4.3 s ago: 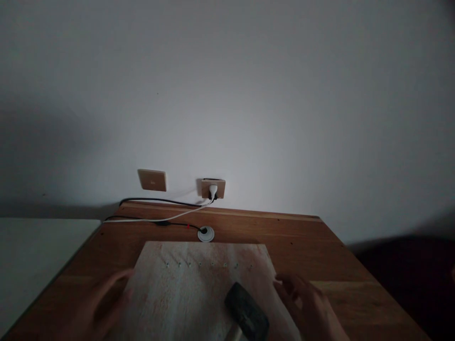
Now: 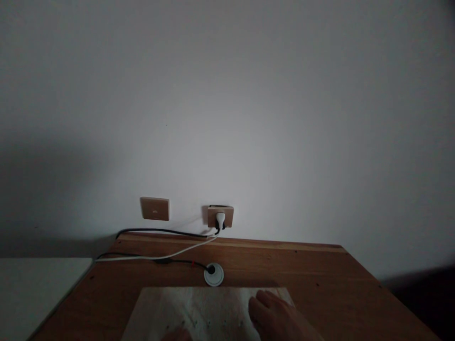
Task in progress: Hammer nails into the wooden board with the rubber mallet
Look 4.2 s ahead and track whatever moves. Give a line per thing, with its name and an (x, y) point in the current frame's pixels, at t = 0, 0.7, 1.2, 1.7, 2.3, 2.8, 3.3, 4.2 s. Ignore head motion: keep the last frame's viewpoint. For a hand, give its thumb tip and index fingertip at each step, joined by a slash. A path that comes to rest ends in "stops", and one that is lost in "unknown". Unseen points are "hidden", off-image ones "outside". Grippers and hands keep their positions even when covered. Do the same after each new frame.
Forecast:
small metal nail: (195, 323) (195, 323) (190, 324) outside hidden hidden hidden hidden
small metal nail: (208, 324) (208, 324) (208, 324) (208, 324) (208, 324) (202, 333) outside hidden
small metal nail: (241, 324) (241, 324) (241, 324) (241, 324) (224, 330) (222, 331) outside hidden
small metal nail: (225, 324) (225, 324) (225, 324) (225, 324) (225, 324) (225, 324) (225, 324) (217, 334)
right hand: (264, 319)/(253, 326) (246, 322)/(235, 316) (250, 318)/(237, 328) (249, 329)/(233, 333) (228, 325)/(222, 326) (229, 333)/(223, 336) outside outside/(221, 326)

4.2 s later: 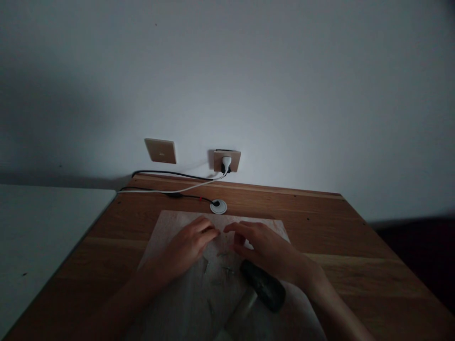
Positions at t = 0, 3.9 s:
wooden board: (220, 282) (72, 326)
right hand: (236, 245)/(222, 235) (172, 336)/(171, 312)

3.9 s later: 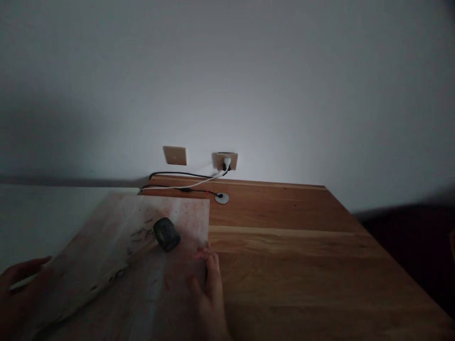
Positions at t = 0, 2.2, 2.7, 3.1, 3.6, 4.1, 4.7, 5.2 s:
wooden board: (132, 265) (244, 268) (251, 241) stops
rubber mallet: (151, 245) (151, 245) (277, 250) (277, 237) (277, 220) (262, 207) stops
small metal nail: hidden (243, 249) (243, 249) (232, 230) (221, 213) (215, 208) (218, 210) (220, 210)
right hand: (194, 275)/(193, 261) (321, 286)/(317, 274) (267, 255)/(262, 266) unknown

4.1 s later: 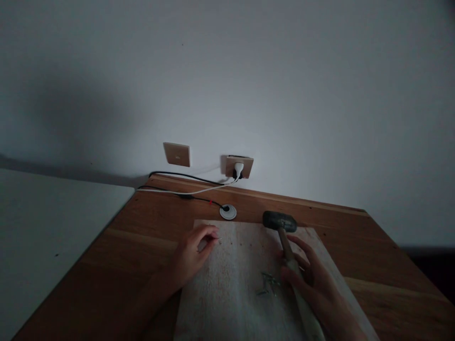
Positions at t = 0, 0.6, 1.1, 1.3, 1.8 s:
left hand: (212, 240)/(217, 239) (215, 239)/(219, 242) (215, 240)/(220, 244) (215, 239)/(220, 244) (219, 240)/(231, 239)

